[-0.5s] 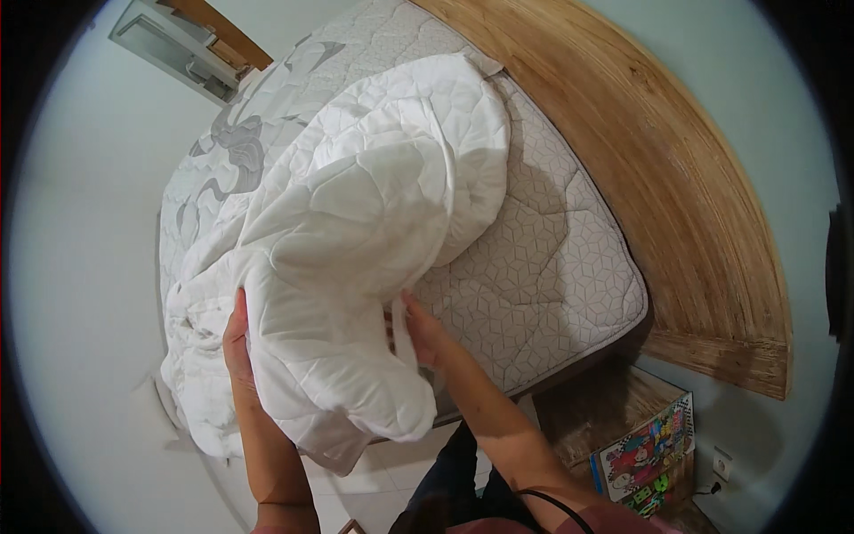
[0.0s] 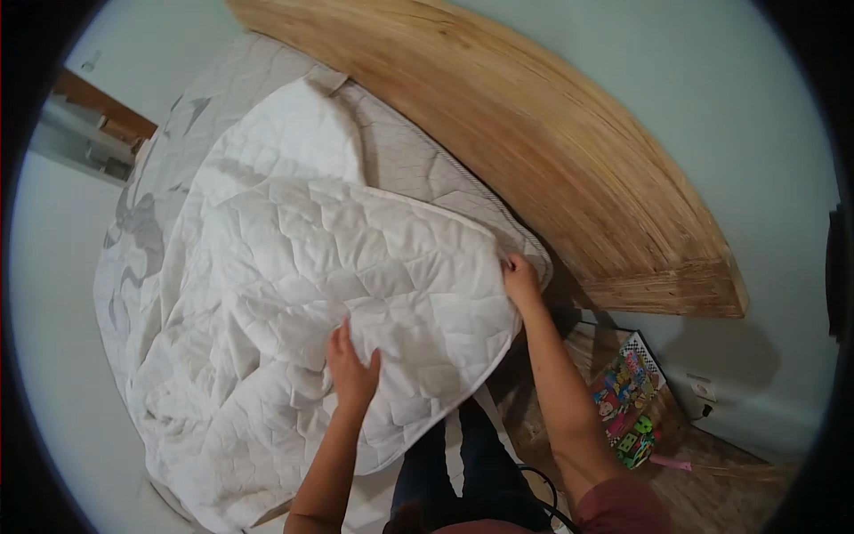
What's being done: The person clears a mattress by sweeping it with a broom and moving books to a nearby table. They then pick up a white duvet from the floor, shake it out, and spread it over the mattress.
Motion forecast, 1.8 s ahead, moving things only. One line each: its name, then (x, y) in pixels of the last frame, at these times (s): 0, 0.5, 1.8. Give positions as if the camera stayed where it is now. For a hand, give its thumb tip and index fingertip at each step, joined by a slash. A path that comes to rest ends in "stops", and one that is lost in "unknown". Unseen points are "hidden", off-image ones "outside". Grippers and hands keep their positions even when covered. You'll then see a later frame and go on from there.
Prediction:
white quilted duvet: (300, 304) (320, 280) (361, 275)
left hand: (373, 349)/(349, 319) (412, 240)/(418, 213) (466, 245)/(463, 223)
right hand: (505, 260)/(506, 252) (473, 273)/(475, 271) (536, 275)/(542, 267)

